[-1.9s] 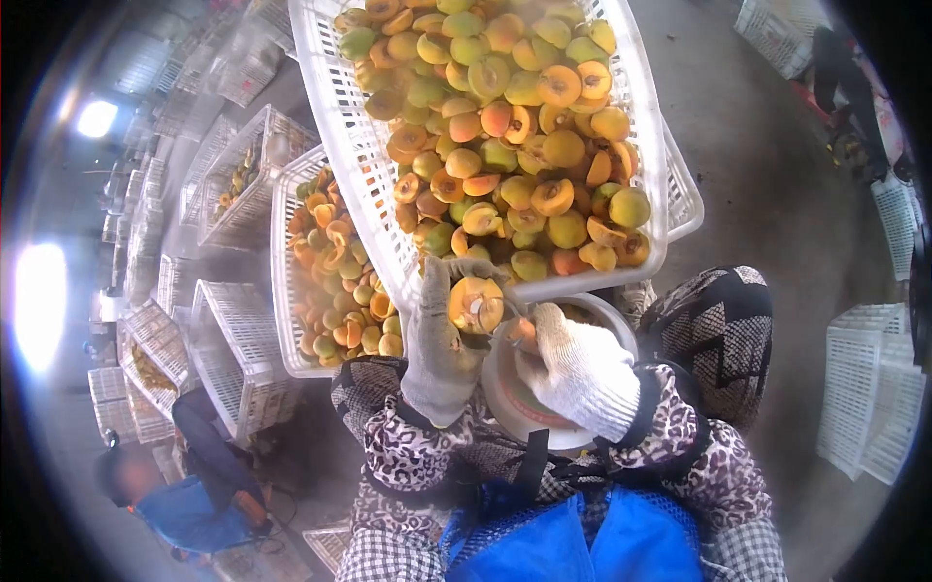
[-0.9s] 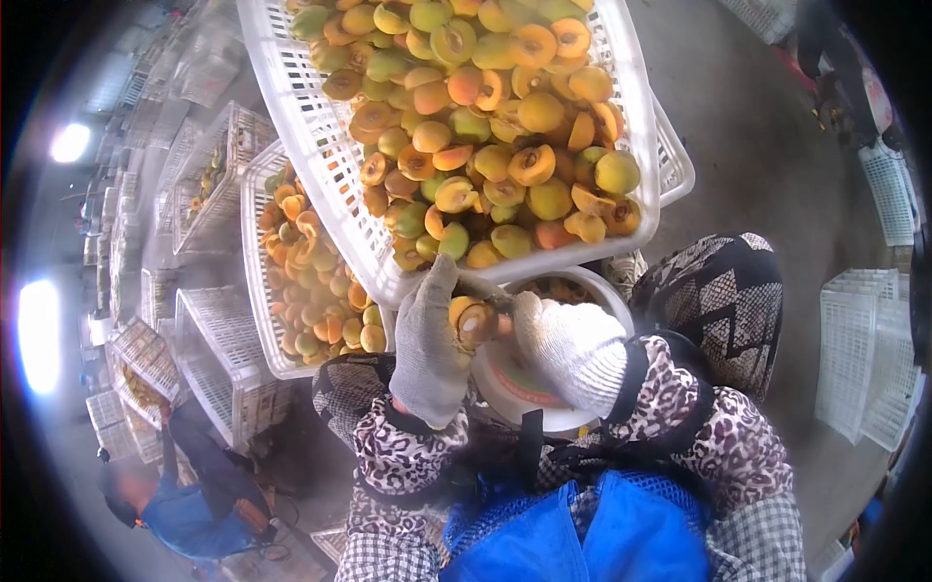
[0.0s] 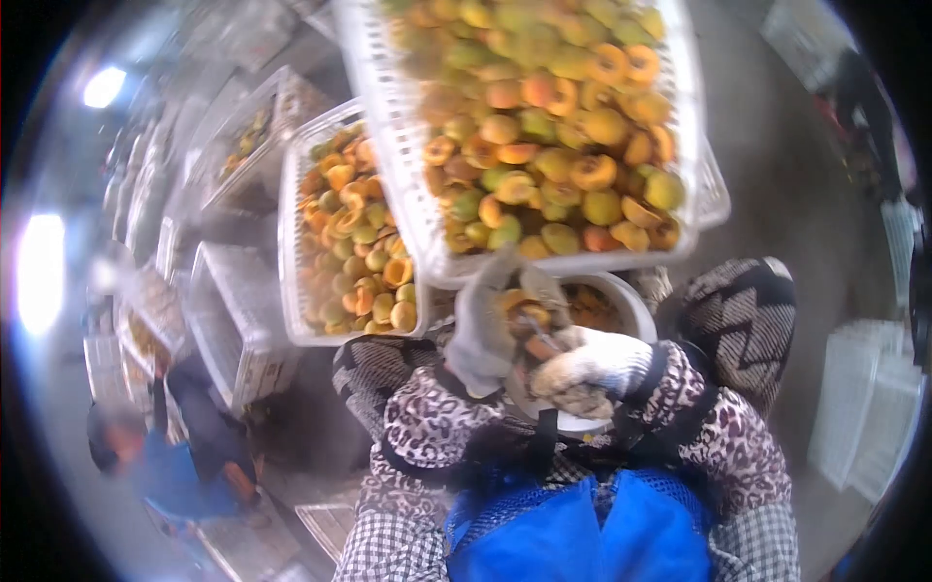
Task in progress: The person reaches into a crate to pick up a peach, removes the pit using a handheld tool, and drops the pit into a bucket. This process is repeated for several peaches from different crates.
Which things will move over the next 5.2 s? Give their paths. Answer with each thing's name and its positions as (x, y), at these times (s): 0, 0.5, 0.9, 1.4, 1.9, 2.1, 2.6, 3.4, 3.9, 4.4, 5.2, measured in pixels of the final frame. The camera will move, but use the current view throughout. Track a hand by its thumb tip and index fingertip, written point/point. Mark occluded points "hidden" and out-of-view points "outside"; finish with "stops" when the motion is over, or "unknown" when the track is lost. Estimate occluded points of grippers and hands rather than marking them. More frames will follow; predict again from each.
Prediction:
wooden-handled pitting tool: (537, 343) (572, 357) (585, 339) (636, 300) (569, 302) (565, 290) (548, 300) (558, 303) (552, 309) (554, 319) (562, 360)
yellow-green peach half: (515, 186) (515, 186) (515, 186) (522, 192) (545, 254) (541, 254) (534, 261) (541, 262) (545, 272) (549, 290) hidden
left hand: (511, 249)/(538, 287) (355, 280)/(353, 284) (362, 265)/(340, 258) (522, 202)/(513, 163) (509, 224)/(545, 218) (504, 227)/(540, 219) (495, 233)/(541, 232) (508, 228)/(551, 233) (530, 239)/(555, 251) (573, 253)/(564, 276) (383, 302)/(347, 296)
right hand: (544, 388)/(543, 379) (578, 373)/(591, 355) (616, 341)/(625, 336) (639, 324)/(649, 306) (572, 333)/(584, 309) (567, 324)/(579, 305) (547, 338)/(561, 312) (559, 349)/(547, 344) (558, 342)/(555, 331) (556, 358)/(557, 364) (586, 368)/(592, 355)

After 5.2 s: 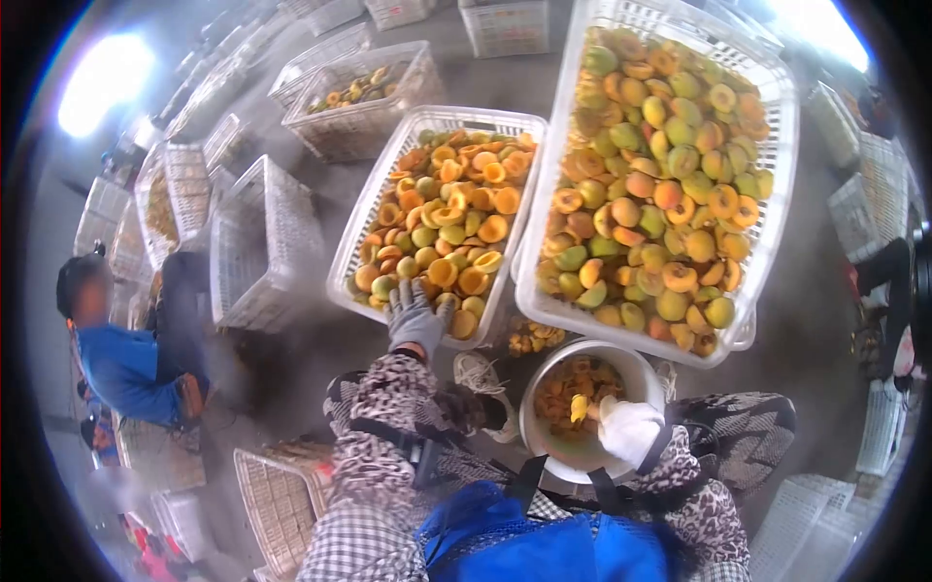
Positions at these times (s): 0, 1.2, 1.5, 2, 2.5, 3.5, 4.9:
wooden-handled pitting tool: (593, 412) (682, 398) (662, 372) (624, 344) (601, 354) (625, 363) (609, 410)
orange peach half: hidden (651, 224) (636, 277) (611, 321) (607, 328) (622, 340) hidden
left hand: (450, 301)/(413, 279) (659, 220)/(641, 202) (631, 239)/(653, 254) (627, 313)/(620, 305) (616, 291)/(623, 309) (641, 309)/(636, 328) (491, 231)/(480, 211)
right hand: (610, 425)/(619, 416) (676, 418)/(688, 413) (658, 401)/(661, 377) (623, 370)/(634, 349) (600, 379)/(610, 369) (611, 394)/(609, 402) (624, 428)/(632, 425)

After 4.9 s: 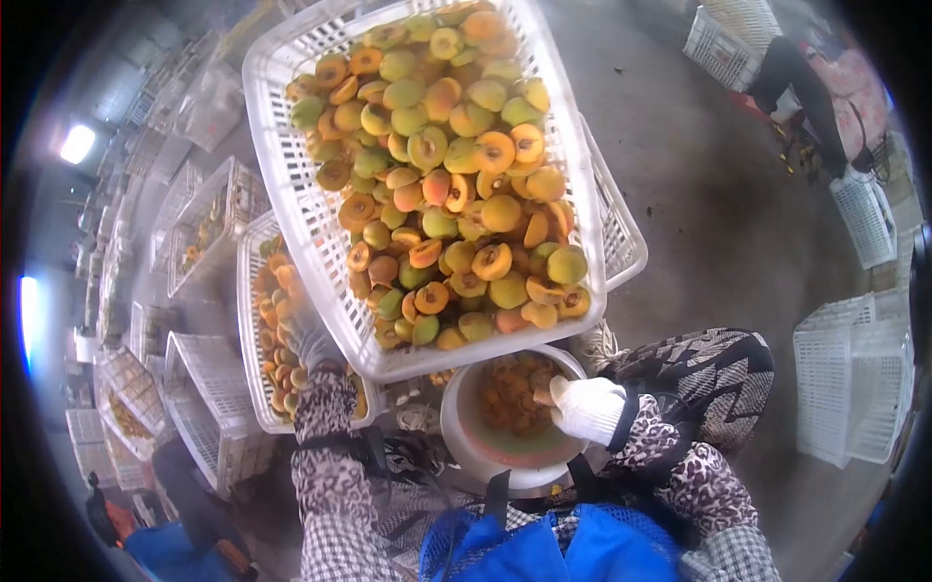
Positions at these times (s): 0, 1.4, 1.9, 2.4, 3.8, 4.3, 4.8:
wooden-handled pitting tool: (543, 399) (458, 387) (451, 402) (464, 412) (547, 404) (509, 383) (456, 381)
orange peach half: hidden (425, 372) (421, 380) (446, 380) hidden hidden hidden
orange peach half: (431, 298) (431, 298) (431, 298) (431, 298) (431, 298) (425, 300) (421, 359)
left hand: (331, 314)/(315, 302) (377, 343)/(428, 332) (392, 341)/(429, 356) (443, 348)/(464, 359) (372, 332)/(361, 316) (436, 315)/(424, 286) (407, 347)/(429, 338)
right hand: (569, 407)/(576, 401) (464, 421)/(472, 394) (454, 434)/(459, 434) (463, 444)/(460, 459) (564, 409)/(569, 400) (511, 415)/(519, 383) (453, 409)/(467, 390)

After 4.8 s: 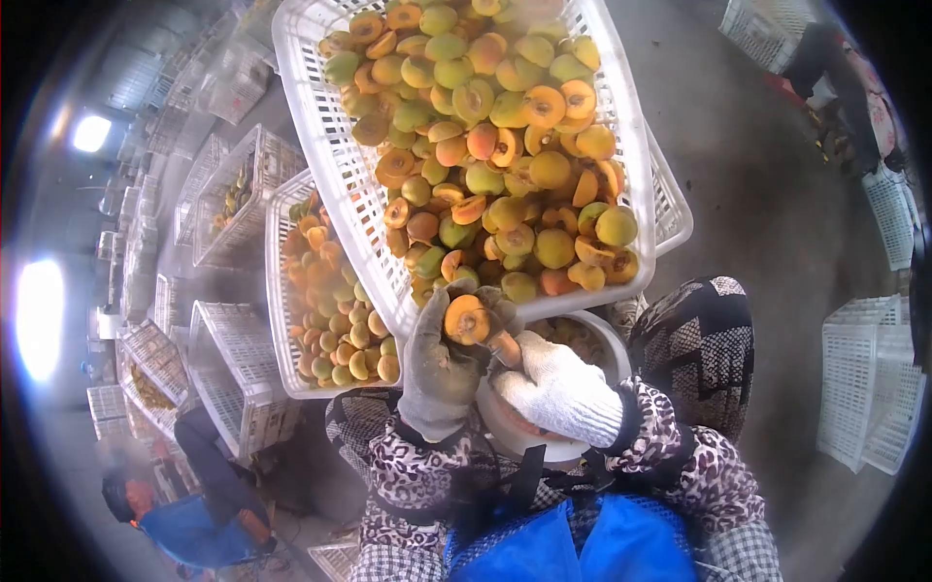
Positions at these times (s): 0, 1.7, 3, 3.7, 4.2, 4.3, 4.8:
wooden-handled pitting tool: (502, 346) (560, 385) (517, 367) (497, 364) (490, 377) (488, 375) (475, 405)
orange peach half: (467, 320) (431, 371) hidden hidden hidden hidden hidden
orange peach half: (469, 210) (469, 210) (473, 324) (470, 356) (469, 350) (474, 351) (428, 359)
left hand: (453, 306)/(476, 298) (408, 336)/(431, 342) (442, 299)/(485, 288) (450, 320)/(485, 330) (442, 315)/(480, 329) (449, 311)/(483, 330) (401, 325)/(420, 335)
right hand: (500, 377)/(514, 357) (571, 404)/(576, 384) (521, 399)/(532, 375) (511, 388)/(515, 368) (492, 408)/(503, 392) (495, 418)/(497, 419) (489, 433)/(493, 429)

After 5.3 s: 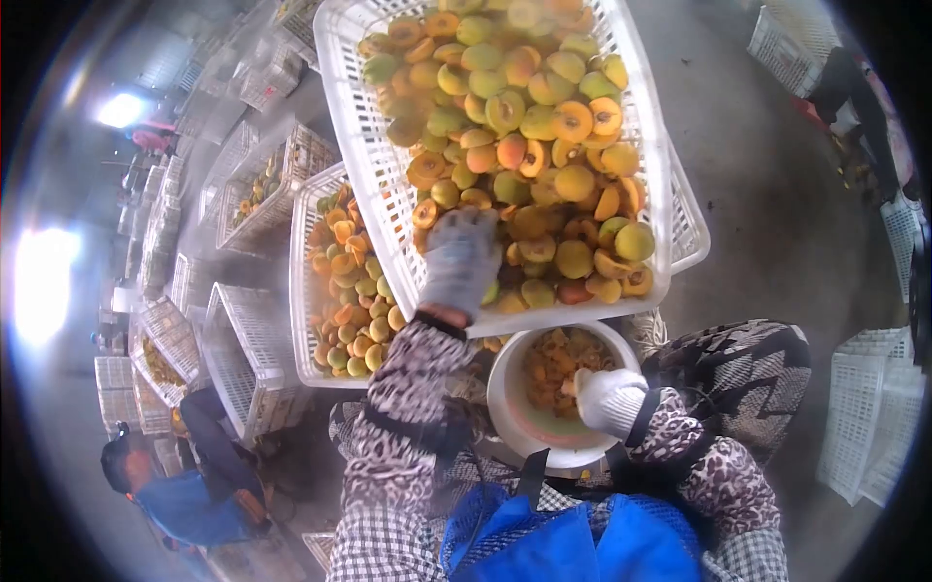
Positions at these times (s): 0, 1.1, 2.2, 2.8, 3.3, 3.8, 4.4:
wooden-handled pitting tool: (572, 386) (489, 361) (503, 375) (518, 374) (501, 398) (593, 393) (573, 386)
green peach half: hidden (460, 346) (492, 350) (508, 346) (484, 353) (426, 324) (368, 293)
left hand: (484, 245)/(482, 215) (427, 319)/(461, 308) (485, 310)/(499, 321) (515, 313)/(523, 324) (463, 332)/(482, 352) (411, 252)/(389, 236) (472, 280)/(516, 276)
right hand: (584, 399)/(595, 389) (487, 393)/(502, 363) (509, 408)/(506, 394) (521, 406)/(512, 407) (508, 430)/(506, 421) (602, 408)/(613, 395) (576, 414)/(580, 390)

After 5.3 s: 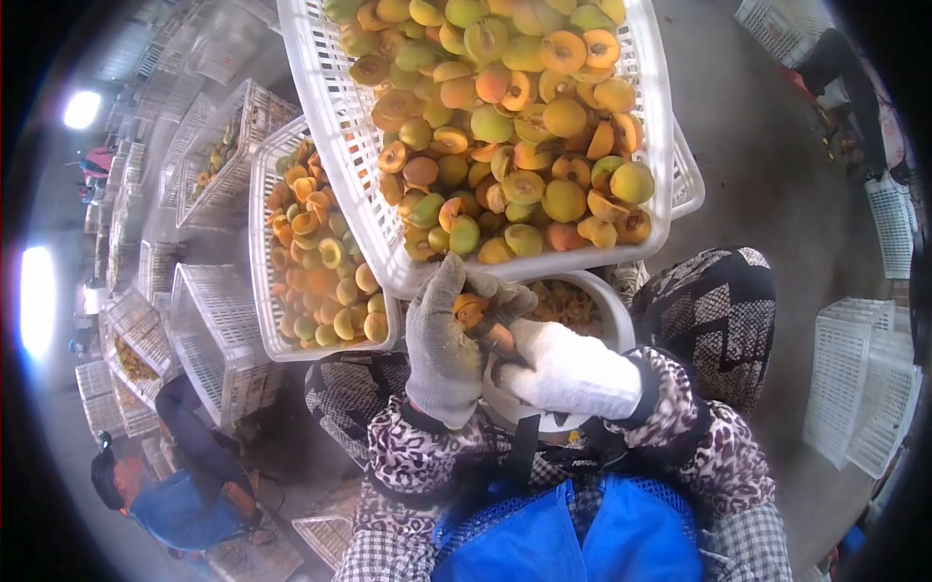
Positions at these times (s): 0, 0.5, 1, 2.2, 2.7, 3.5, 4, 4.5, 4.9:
wooden-handled pitting tool: (498, 336) (506, 364) (620, 340) (508, 311) (511, 333) (577, 333) (529, 287) (496, 314) (496, 331)
orange peach half: (470, 310) (465, 336) hidden hidden hidden hidden hidden hidden hidden
orange peach half: hidden hidden hidden hidden hidden hidden (507, 260) (466, 294) (472, 291)
left hand: (448, 264)/(488, 289) (449, 288)/(475, 307) (524, 240)/(514, 211) (486, 296)/(476, 265) (478, 259)/(511, 275) (478, 207)/(453, 196) (457, 222)/(515, 221) (428, 245)/(482, 260) (447, 247)/(490, 269)
right hand: (505, 367)/(520, 356) (522, 395)/(518, 391) (628, 351)/(633, 339) (540, 329)/(548, 314) (520, 366)/(523, 374) (599, 347)/(603, 323) (530, 324)/(552, 306) (504, 349)/(520, 329) (498, 363)/(502, 349)

